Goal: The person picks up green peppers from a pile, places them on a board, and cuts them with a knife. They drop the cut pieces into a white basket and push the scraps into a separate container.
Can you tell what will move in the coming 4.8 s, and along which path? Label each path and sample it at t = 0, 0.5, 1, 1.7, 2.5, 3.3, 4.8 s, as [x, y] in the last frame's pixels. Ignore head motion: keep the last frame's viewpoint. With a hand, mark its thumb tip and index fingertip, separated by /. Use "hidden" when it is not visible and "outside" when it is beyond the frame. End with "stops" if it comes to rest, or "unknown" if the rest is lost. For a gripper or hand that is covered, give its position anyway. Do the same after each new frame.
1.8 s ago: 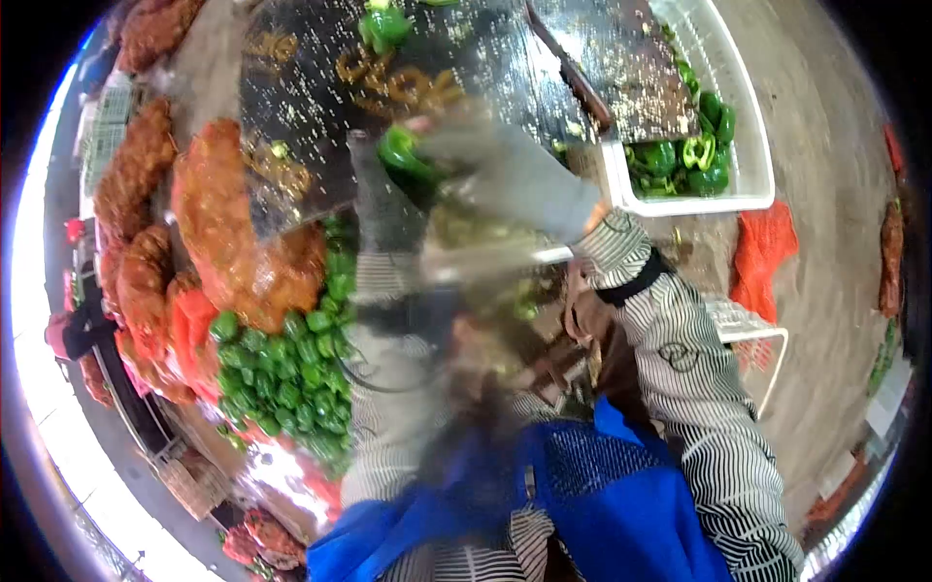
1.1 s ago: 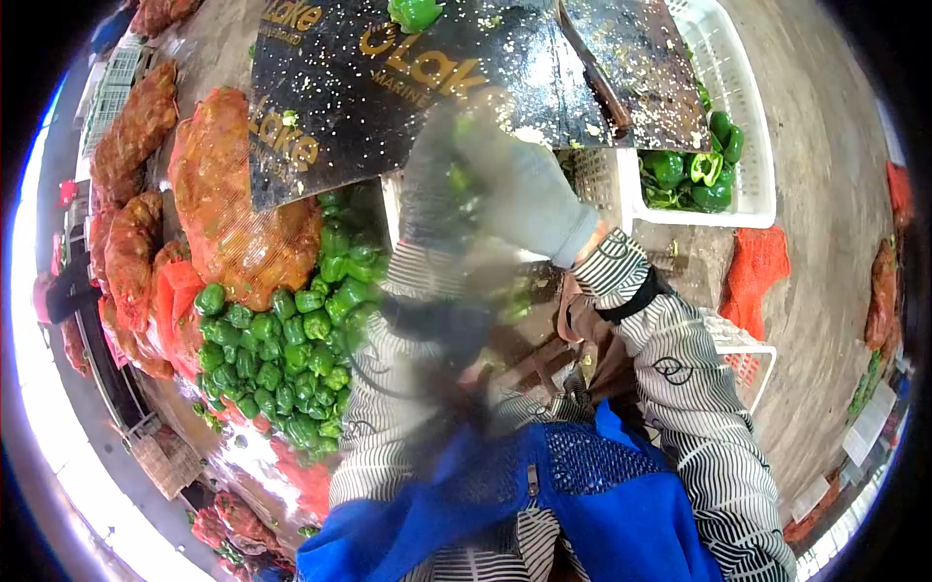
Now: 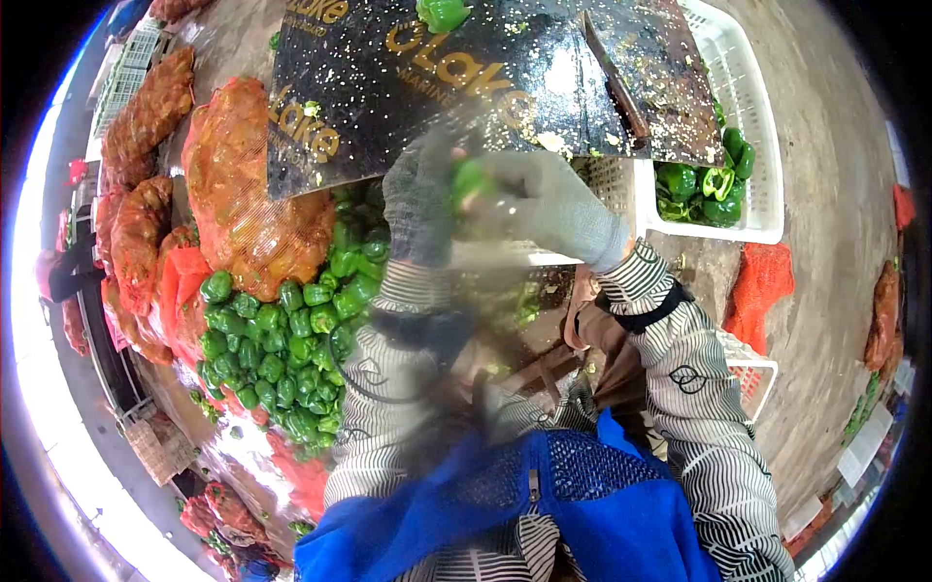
green pepper half: [470, 183] [483, 178] [755, 132] hidden hidden hidden hidden
green pepper piece: hidden hidden hidden [557, 200] [506, 143] [549, 129] [748, 148]
left hand: [441, 134]/[462, 147] [456, 137]/[451, 132] [528, 206]/[516, 193] [547, 195]/[533, 192] [554, 168]/[560, 135] [559, 142]/[568, 154] [561, 228]/[560, 203]
right hand: [472, 203]/[486, 196] [546, 172]/[545, 131] [753, 135]/[769, 110] [663, 148]/[664, 117] [537, 200]/[542, 119] [617, 155]/[610, 116] [770, 173]/[772, 149]

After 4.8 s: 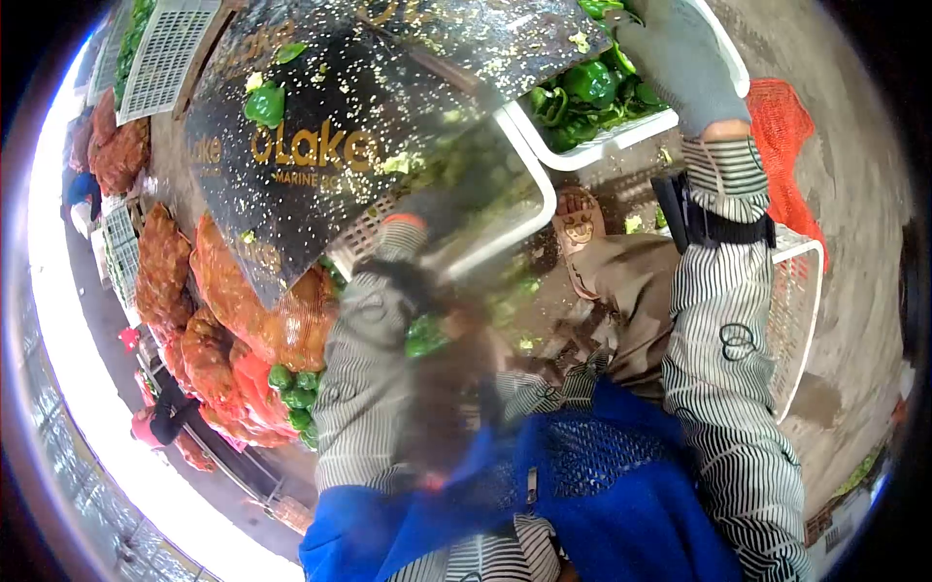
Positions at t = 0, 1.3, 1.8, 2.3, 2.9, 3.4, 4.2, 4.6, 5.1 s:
green pepper half: [265, 105] [265, 105] [265, 105] [265, 105] [265, 105] [262, 99] [327, 256] [325, 283] [323, 265]
green pepper half: hidden [318, 266] [289, 312] [284, 344] [290, 290] outside hidden hidden hidden
left hand: [471, 221]/[467, 192] [280, 273]/[300, 218] [281, 322]/[279, 277] [273, 356]/[284, 300] [240, 310]/[271, 237] [263, 91]/[236, 93] [260, 295]/[294, 232] [303, 329]/[282, 251] [293, 270]/[286, 258]
right hand: [631, 24]/outside [349, 256]/[321, 223] [323, 332]/[300, 318] [307, 369]/[289, 351] [340, 300]/[307, 261] [562, 6]/outside [335, 300]/[294, 266] [329, 336]/[292, 296] [327, 316]/[300, 267]

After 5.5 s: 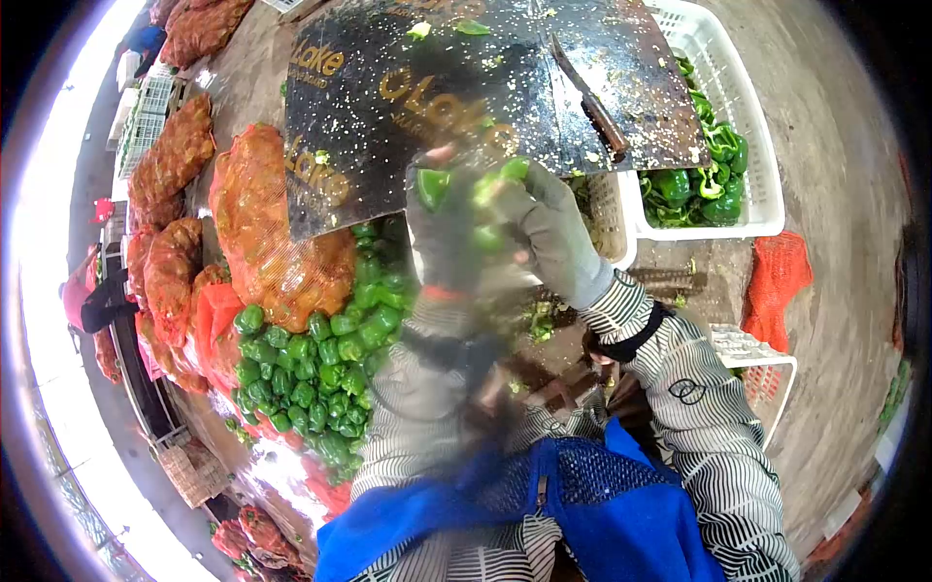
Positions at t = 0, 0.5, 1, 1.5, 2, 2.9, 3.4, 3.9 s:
green pepper half: [466, 196] [494, 162] [622, 96] hidden hidden hidden hidden hidden
left hand: [460, 165]/[448, 145] [500, 151]/[499, 130] [594, 186]/[563, 111] [515, 163]/[501, 129] [478, 145]/[463, 122] [480, 145]/[464, 123] [482, 143]/[467, 117] [458, 176]/[443, 150]
right hand: [488, 230]/[491, 201] [559, 228]/[546, 198] [651, 139]/[644, 111] [739, 173]/[758, 159] [693, 106]/[696, 105] [698, 173]/[704, 167] [728, 206]/[731, 199] [732, 190]/[733, 184]

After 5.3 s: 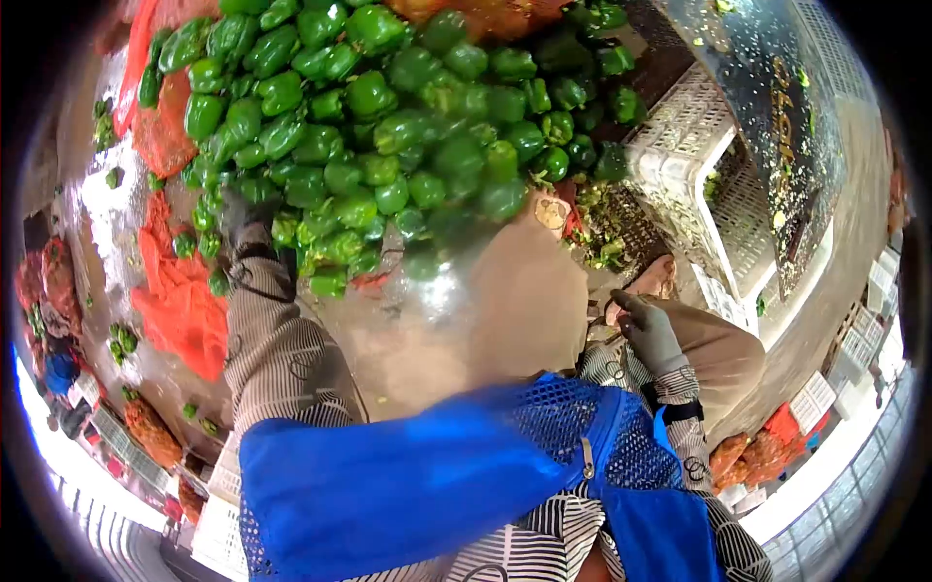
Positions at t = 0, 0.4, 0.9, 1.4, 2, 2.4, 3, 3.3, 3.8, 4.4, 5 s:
knife with a brown handle: [802, 228] [802, 228] [802, 228] [802, 228] [806, 216] [792, 211] hidden hidden hidden [731, 253] [796, 197]
left hand: [268, 179]/[235, 177] [285, 207]/[252, 202] [258, 200]/[242, 203] [323, 147]/[287, 136] [796, 181]/[804, 129] [800, 171]/[801, 125] [798, 159]/[817, 153] [803, 179]/[809, 148] [800, 162]/[801, 132] [808, 139]/[804, 119] [799, 158]/[800, 122]
right hand: [623, 316]/[617, 289] [643, 309]/[638, 277] [630, 298]/[623, 270] [706, 284]/[715, 249] [801, 249]/[810, 241] [813, 236]/[813, 218] [806, 213]/[807, 209] [787, 236]/[794, 229] [752, 217]/[770, 201] [753, 276]/[761, 271] [801, 188]/[811, 168]

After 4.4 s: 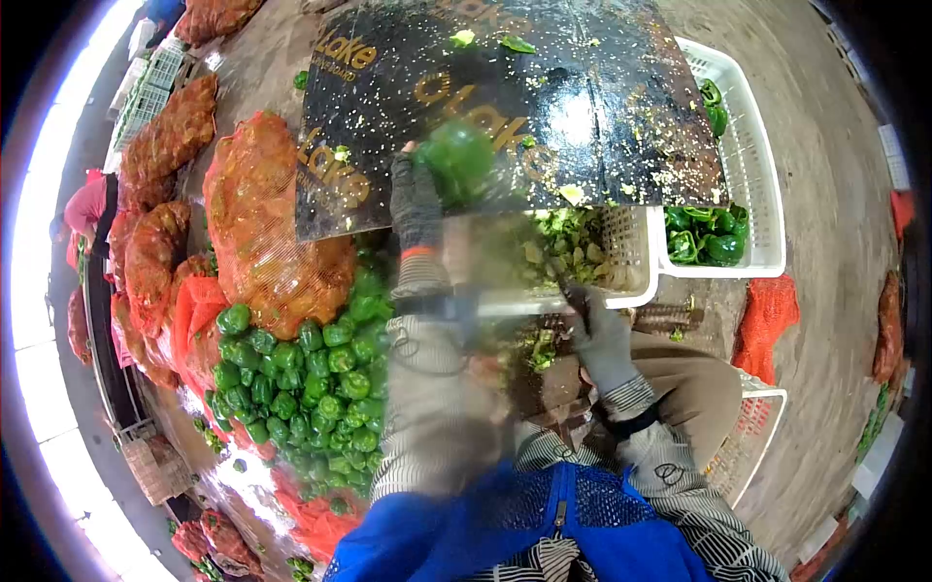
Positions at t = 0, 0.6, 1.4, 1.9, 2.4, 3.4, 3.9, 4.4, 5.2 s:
knife with a brown handle: [565, 284] [588, 125] stops
large green bell pepper: [456, 160] [440, 161] [464, 253] [478, 256] [489, 255] [501, 223] [510, 224] [750, 166] hidden
large green pepper half: hidden hidden [480, 117] [480, 117] [480, 117] [480, 117] [480, 117] [480, 117] [505, 175]
left hand: [428, 156]/[418, 140] [451, 175]/[417, 153] [396, 210]/[469, 176] [447, 213]/[472, 188] [453, 217]/[484, 202] [448, 195]/[485, 158] [477, 201]/[484, 182] [601, 179]/[613, 132] [563, 187]/[547, 168]
right hand: [567, 300]/[582, 277] [487, 186]/[466, 159] [493, 279]/[475, 212] [497, 282]/[487, 224] [499, 232]/[507, 200] [564, 221]/[552, 203] [544, 264]/[523, 224] [758, 183]/[767, 169] [599, 199]/[594, 164]

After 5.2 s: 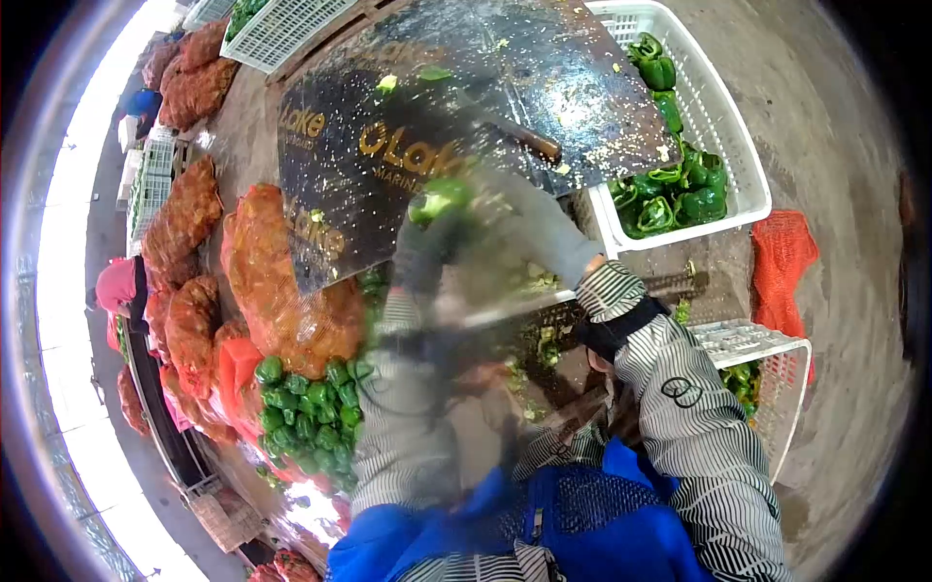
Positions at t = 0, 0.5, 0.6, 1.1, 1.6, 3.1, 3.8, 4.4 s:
knife with a brown handle: [517, 131] [517, 131] [517, 131] [517, 131] [517, 131] [433, 211] [449, 177] [462, 153]
large green pepper half: [441, 201] [458, 250] [445, 248] [555, 147] hidden hidden hidden hidden
green bell pepper: hidden hidden hidden hidden hidden [393, 230] [406, 217] [397, 139]
left hand: [462, 206]/[454, 191] [419, 256]/[420, 223] [397, 264]/[400, 230] [464, 259]/[445, 228] [345, 302]/[326, 279] [384, 225]/[376, 219] [391, 228]/[383, 222] [317, 360]/[309, 359]
right hand: [491, 207]/[485, 175] [448, 244]/[421, 212] [437, 263]/[414, 220] [554, 139]/[555, 118] [649, 140]/[651, 124] [434, 245]/[450, 218] [430, 281]/[427, 254] [446, 187]/[454, 179]

